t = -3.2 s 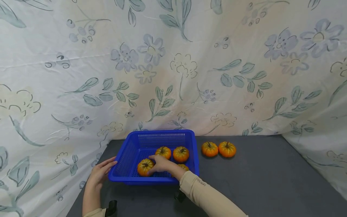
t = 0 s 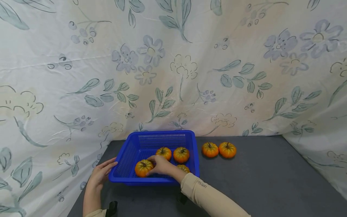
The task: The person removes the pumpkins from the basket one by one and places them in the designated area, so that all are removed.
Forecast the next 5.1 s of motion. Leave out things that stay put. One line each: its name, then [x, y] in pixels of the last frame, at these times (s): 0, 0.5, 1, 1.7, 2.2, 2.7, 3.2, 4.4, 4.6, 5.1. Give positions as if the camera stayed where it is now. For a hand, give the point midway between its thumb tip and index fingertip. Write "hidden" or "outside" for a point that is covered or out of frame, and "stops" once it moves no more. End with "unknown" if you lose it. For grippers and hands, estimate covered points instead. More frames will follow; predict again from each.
small orange pumpkin: [144, 168] [145, 164] [151, 159] [165, 147] [178, 140] [193, 136] [207, 135] [238, 139] [242, 142] [245, 148]
right hand: [147, 168] [148, 163] [154, 158] [169, 147] [183, 140] [198, 136] [212, 136] [245, 141] [249, 143] [252, 150]

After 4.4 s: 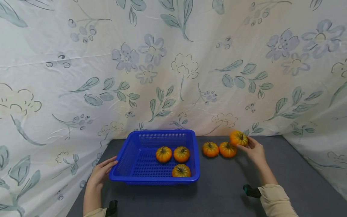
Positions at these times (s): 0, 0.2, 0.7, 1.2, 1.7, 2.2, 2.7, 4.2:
small orange pumpkin: [239, 139] [242, 142] [245, 148] stops
right hand: [246, 141] [250, 143] [253, 150] [253, 152] [252, 151] [252, 150] [250, 145] [207, 138]

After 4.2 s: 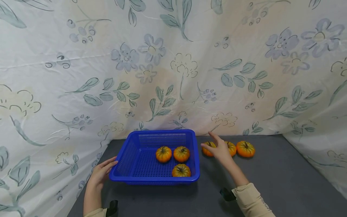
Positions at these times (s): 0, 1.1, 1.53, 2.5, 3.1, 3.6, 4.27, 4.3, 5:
small orange pumpkin: [182, 171] [182, 171] [182, 171] [179, 172] [176, 171] [172, 171] [170, 172] [170, 172] [168, 168]
right hand: [207, 138] [184, 149] [180, 153] [176, 169] [175, 171] [174, 171] [174, 172] [174, 172] [171, 168]

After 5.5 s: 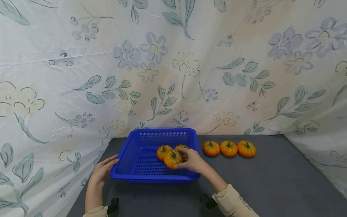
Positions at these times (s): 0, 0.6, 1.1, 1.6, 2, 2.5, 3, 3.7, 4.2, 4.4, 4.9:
small orange pumpkin: [173, 159] [184, 151] [197, 147] [210, 150] [212, 154] [213, 159] stops
right hand: [176, 158] [189, 150] [202, 146] [213, 150] [215, 155] [216, 160] [217, 161] [216, 150] [207, 141] [203, 139] [192, 139]

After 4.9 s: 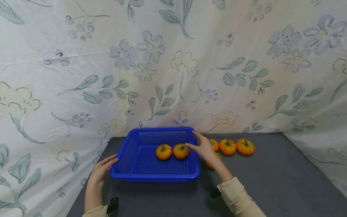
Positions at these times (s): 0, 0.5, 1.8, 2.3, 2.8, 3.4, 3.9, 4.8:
small orange pumpkin: [181, 151] [181, 151] [179, 151] [178, 153] [177, 157] [175, 159] [174, 157] [176, 151]
right hand: [191, 138] [182, 139] [179, 146] [177, 150] [176, 155] [175, 158] [173, 157] [176, 149]

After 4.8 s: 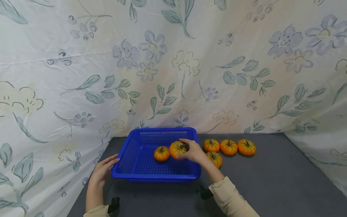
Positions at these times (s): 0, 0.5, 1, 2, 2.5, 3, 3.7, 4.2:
small orange pumpkin: [178, 150] [189, 146] [204, 145] [228, 154] [231, 158] stops
right hand: [178, 148] [190, 144] [206, 142] [230, 152] [233, 156] [233, 156] [230, 147] [222, 141]

